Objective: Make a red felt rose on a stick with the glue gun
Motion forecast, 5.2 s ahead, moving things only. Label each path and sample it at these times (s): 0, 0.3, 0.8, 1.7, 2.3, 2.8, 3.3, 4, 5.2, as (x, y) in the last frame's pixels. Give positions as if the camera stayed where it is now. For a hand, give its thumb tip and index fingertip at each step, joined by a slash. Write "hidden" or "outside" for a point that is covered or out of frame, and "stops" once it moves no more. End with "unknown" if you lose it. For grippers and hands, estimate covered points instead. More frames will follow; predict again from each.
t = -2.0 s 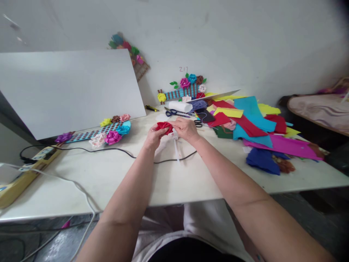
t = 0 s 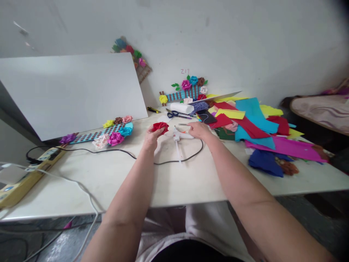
white hot glue gun: (181, 135) (179, 135) (187, 121) (187, 119) (187, 119) (187, 120) (187, 119) (187, 119) (182, 131)
right hand: (190, 130)/(187, 126) (186, 139)/(182, 132) (187, 127)/(188, 126) (184, 128)/(188, 128) stops

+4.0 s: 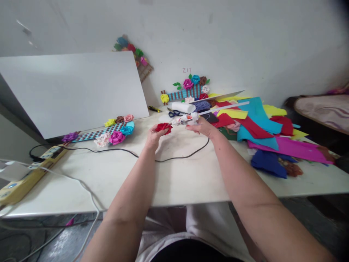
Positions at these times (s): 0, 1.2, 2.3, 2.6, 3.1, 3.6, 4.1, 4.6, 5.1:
white hot glue gun: (189, 119) (182, 130) (180, 138) stops
left hand: (169, 129)/(167, 125) (162, 126)/(159, 122) (170, 132)/(168, 127) (171, 132)/(167, 127) (171, 132)/(166, 128) (171, 133)/(167, 128) (170, 131)/(166, 124) stops
right hand: (185, 128)/(190, 127) (186, 134)/(184, 128) (176, 127)/(170, 126) (176, 128)/(170, 128) (176, 129)/(169, 127) (178, 129)/(169, 128) (177, 128)/(173, 126) (175, 129)/(174, 128) (174, 131)/(173, 128)

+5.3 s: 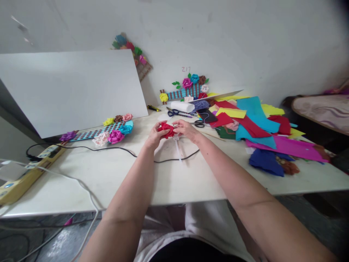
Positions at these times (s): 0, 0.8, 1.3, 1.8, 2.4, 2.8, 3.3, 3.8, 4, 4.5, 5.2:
red felt rose: (167, 130) (169, 129) (169, 126) (170, 128) (174, 132) (175, 132) (175, 133) (175, 133) (174, 132) (173, 132) (172, 132)
left hand: (170, 131)/(166, 122) (171, 130)/(167, 123) (170, 129)/(168, 127) (172, 131)/(169, 128) (175, 134)/(169, 129) stops
right hand: (174, 130)/(172, 125) (174, 132)/(171, 125) (172, 130)/(171, 123) (176, 124)/(174, 124) (177, 128)/(178, 129) (176, 128)/(178, 129) (176, 128)/(177, 129) (177, 128)/(177, 129) (178, 124)/(178, 127) (204, 131)/(206, 128) (205, 130)/(204, 129)

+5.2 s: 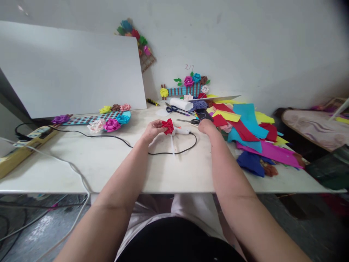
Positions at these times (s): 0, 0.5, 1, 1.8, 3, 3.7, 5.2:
thin wooden stick: hidden hidden (186, 121) (181, 123) (179, 122) (174, 123) (171, 125)
left hand: (169, 129)/(166, 125) (169, 130)/(165, 126) (170, 131)/(166, 127) (170, 131)/(167, 128) (161, 117)/(165, 124) (166, 126)/(164, 125) (165, 126)/(169, 127)
right hand: (200, 129)/(199, 128) (184, 121)/(180, 120) (177, 124)/(174, 124) (175, 125)/(171, 122) (174, 123)/(169, 120) (172, 125)/(167, 122) (172, 127)/(165, 123)

